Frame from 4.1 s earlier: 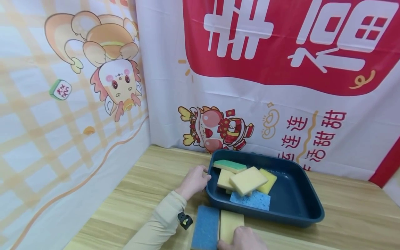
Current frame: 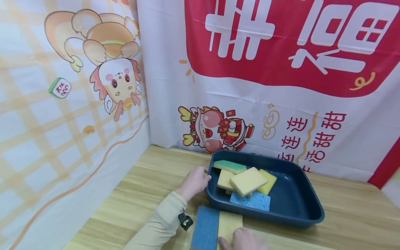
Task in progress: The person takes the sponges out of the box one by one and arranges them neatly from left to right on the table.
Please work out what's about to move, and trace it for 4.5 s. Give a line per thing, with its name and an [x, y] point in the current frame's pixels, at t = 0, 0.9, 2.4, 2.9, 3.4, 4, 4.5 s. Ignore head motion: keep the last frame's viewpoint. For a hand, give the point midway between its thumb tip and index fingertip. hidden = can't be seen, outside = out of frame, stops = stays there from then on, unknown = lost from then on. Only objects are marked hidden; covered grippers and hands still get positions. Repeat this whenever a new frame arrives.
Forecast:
right hand: [224, 246] [223, 245] [230, 238] [260, 203] [260, 176] [254, 179] [252, 178]

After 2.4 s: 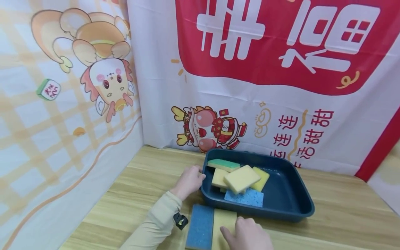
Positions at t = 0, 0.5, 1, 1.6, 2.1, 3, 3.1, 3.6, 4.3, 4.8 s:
right hand: [225, 234] [253, 200] [253, 174] [247, 176] [246, 176] [244, 182] stops

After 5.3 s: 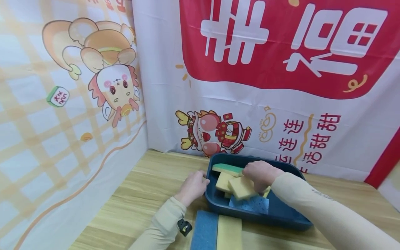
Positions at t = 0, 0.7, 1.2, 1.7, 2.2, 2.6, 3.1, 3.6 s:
pale yellow sponge: [245, 186] [250, 179] [251, 171] [255, 173] [262, 177] [267, 184] [271, 193] [272, 205]
right hand: [249, 187] [254, 184] [256, 181] [259, 188] [264, 194] [266, 201] [268, 211] [267, 223]

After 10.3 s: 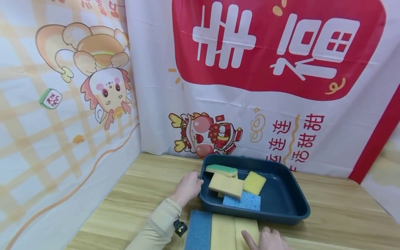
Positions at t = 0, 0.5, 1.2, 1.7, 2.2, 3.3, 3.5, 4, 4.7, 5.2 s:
right hand: [249, 239] [249, 238] [250, 238] [251, 232] [264, 213] [228, 169] [224, 168] [220, 163] [222, 167] [221, 170]

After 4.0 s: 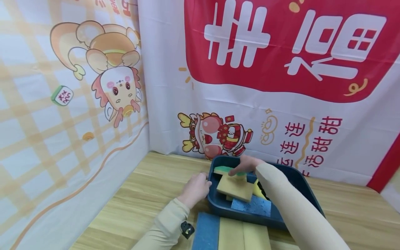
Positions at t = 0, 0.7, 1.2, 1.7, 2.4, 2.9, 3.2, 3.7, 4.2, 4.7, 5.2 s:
green-topped yellow sponge: [230, 172] [230, 172] [231, 174] [231, 174] [231, 174] [231, 174] [232, 173] [232, 173] [232, 171] [237, 170] [241, 169]
right hand: [228, 165] [230, 169] [230, 172] [229, 174] [230, 174] [230, 175] [230, 175] [230, 176] [231, 174] [238, 171] [241, 170]

